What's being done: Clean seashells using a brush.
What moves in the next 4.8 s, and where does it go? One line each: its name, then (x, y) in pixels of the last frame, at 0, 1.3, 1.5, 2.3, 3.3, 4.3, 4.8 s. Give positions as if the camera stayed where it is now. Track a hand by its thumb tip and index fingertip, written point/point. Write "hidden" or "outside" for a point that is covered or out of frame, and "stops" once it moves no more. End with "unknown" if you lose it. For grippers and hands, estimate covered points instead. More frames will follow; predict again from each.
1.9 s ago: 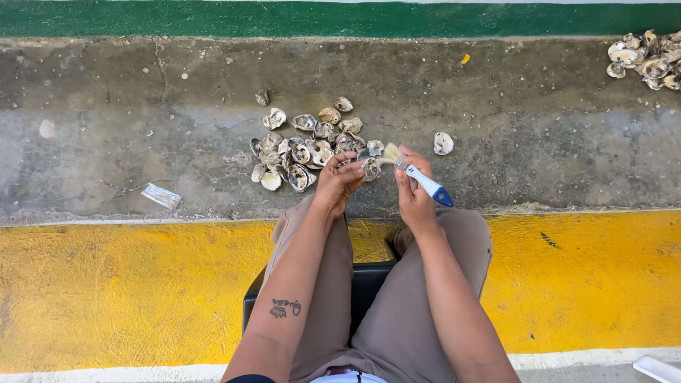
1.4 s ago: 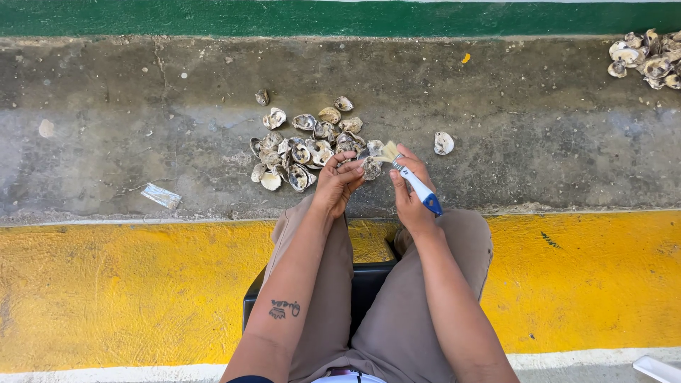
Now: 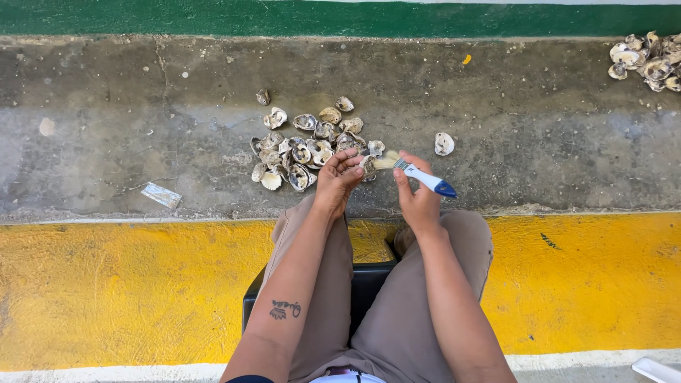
paintbrush with white and blue handle: (419, 176) (425, 173) (403, 183) (404, 174) (402, 178) (401, 183) (403, 184)
left hand: (361, 170)/(355, 151) (366, 171)/(360, 153) (363, 175)/(356, 155) (368, 178)/(362, 157) stops
right hand: (395, 170)/(403, 156) (402, 168)/(406, 156) (379, 187)/(379, 171) (384, 174)/(388, 161) (384, 176)/(387, 162) (383, 179)/(386, 167) (383, 180)/(385, 168)

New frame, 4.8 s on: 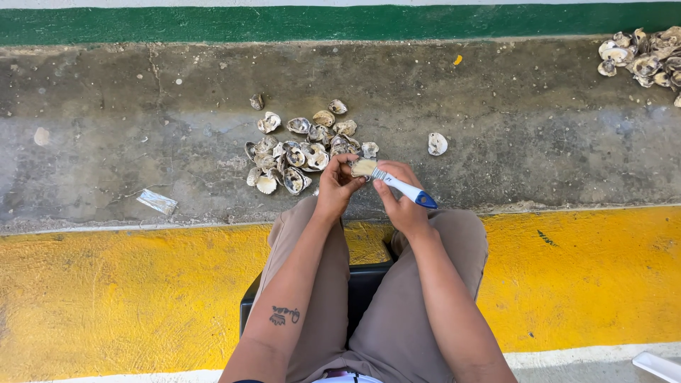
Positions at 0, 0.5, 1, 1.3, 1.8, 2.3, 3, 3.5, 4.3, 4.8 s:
paintbrush with white and blue handle: (396, 184) (394, 188) (390, 189) (390, 187) (395, 184) (393, 184) (413, 178) (401, 188) (391, 192) (425, 156)
small gray oyster shell: (359, 169) (358, 169) (357, 167) (359, 167) (360, 167) (359, 168) (359, 167) (361, 159) (350, 159) (346, 153)
left hand: (365, 180)/(357, 157) (366, 183)/(359, 159) (364, 180)/(357, 156) (364, 181)/(355, 158) (365, 181)/(356, 158) (364, 182)/(356, 159) (362, 180)/(355, 155) (354, 167)/(355, 155) (350, 167)/(346, 157) (342, 162)/(344, 156)
right hand: (376, 181)/(378, 169) (373, 186)/(377, 174) (369, 188)/(373, 174) (374, 179)/(378, 164) (377, 175)/(382, 162) (376, 180)/(381, 167) (394, 170)/(401, 157) (382, 184)/(387, 169) (375, 188)/(374, 175) (415, 152)/(416, 133)

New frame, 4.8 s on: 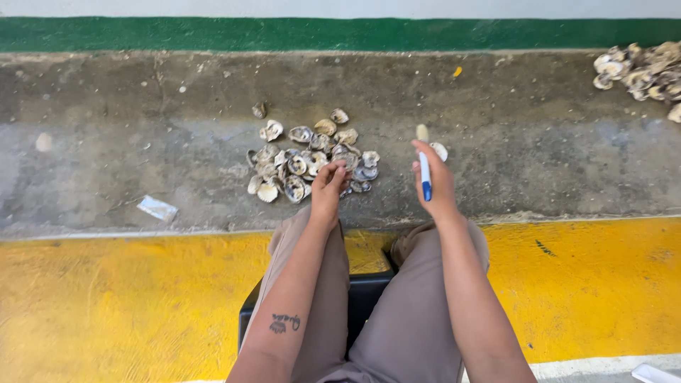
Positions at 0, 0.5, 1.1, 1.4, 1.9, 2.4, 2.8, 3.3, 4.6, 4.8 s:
paintbrush with white and blue handle: (425, 164) (438, 151) (435, 151) (435, 152) (417, 154) (409, 185) (391, 196) (386, 198) (385, 198) (381, 203)
white oyster shell: (438, 152) (438, 152) (428, 143) (429, 141) (398, 135) (365, 176) (360, 165) stops
left hand: (342, 170)/(344, 164) (334, 173)/(332, 157) (350, 168)/(344, 165) (350, 169)/(344, 171) (360, 169)/(356, 167) (350, 173)/(359, 165) (353, 172)/(355, 157) (356, 172)/(355, 154) (350, 171)/(349, 163) (351, 172)/(351, 165)
right hand: (415, 160)/(415, 141) (424, 160)/(446, 138) (427, 169)/(436, 142) (426, 167)/(438, 142) (393, 163)/(411, 138) (390, 184)/(399, 163) (377, 192)/(371, 178) (374, 194)/(374, 174) (374, 194)/(372, 178) (367, 200)/(364, 185)

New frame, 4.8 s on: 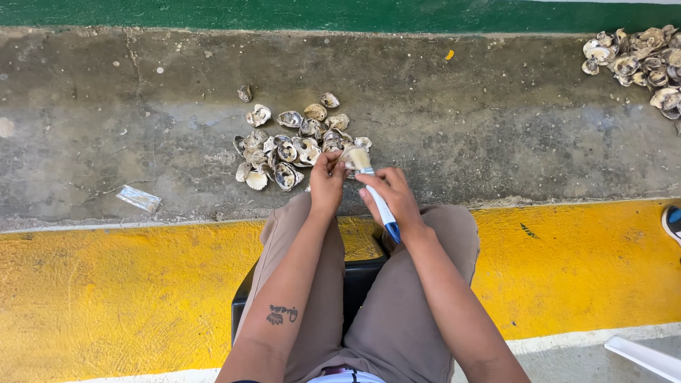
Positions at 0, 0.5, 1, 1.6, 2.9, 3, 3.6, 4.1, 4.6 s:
paintbrush with white and blue handle: (376, 195) (377, 194) (376, 191) (377, 195) (391, 183) (395, 182) (390, 185) (379, 189) (380, 189)
left hand: (342, 162)/(342, 155) (339, 162)/(339, 156) (342, 163)/(341, 156) (341, 161)/(338, 154) (342, 162)/(338, 150) (344, 163)/(337, 148) (364, 180)/(355, 153) (357, 174)/(346, 157) (357, 174)/(344, 157)
right hand: (361, 192)/(358, 177) (367, 192)/(360, 178) (365, 189)/(362, 176) (369, 195)/(363, 181) (377, 175)/(380, 159) (381, 172)/(391, 154) (376, 177)/(384, 161) (366, 181)/(372, 166) (365, 183)/(370, 169)

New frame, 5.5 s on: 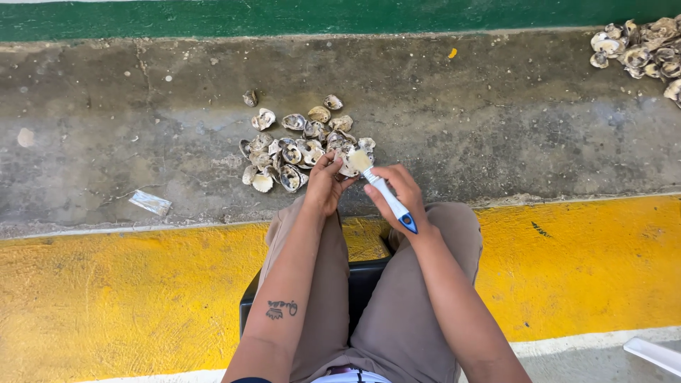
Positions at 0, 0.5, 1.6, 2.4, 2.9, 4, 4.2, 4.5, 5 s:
paintbrush with white and blue handle: (384, 191) (392, 182) (389, 181) (376, 191) (379, 188) (373, 192) (369, 186) (384, 179) (380, 182)
left hand: (339, 158)/(342, 152) (345, 160)/(352, 154) (347, 171)/(345, 156) stops
right hand: (367, 187)/(373, 171) (378, 174)/(384, 160) (376, 173)/(381, 160) (360, 188)/(363, 176) (361, 186)/(362, 174) (356, 188)/(357, 178) (357, 183)/(357, 172) (369, 170)/(370, 163) (366, 173)/(368, 165)

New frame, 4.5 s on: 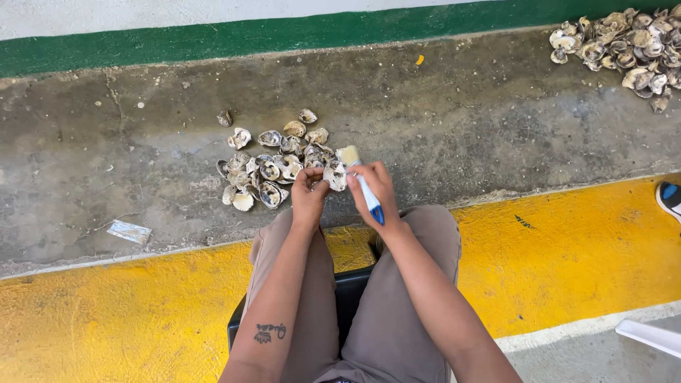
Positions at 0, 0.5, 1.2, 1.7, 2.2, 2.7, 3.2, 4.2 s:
paintbrush with white and blue handle: (364, 186) (360, 189) (359, 197) (372, 192) (373, 187) (374, 188) (374, 192) (360, 206)
left hand: (327, 182)/(322, 170) (325, 181)/(319, 171) (320, 174)/(316, 164) (307, 166)/(328, 163) (313, 168)/(340, 169) (318, 168)/(343, 173) (319, 170)/(340, 182) (311, 168)/(336, 169)
right hand: (349, 179)/(350, 171) (346, 181)/(348, 173) (341, 188)/(342, 180) (357, 187)/(354, 178) (360, 180)/(361, 172) (361, 179)/(361, 173) (359, 182)/(357, 178) (344, 204)/(344, 194)

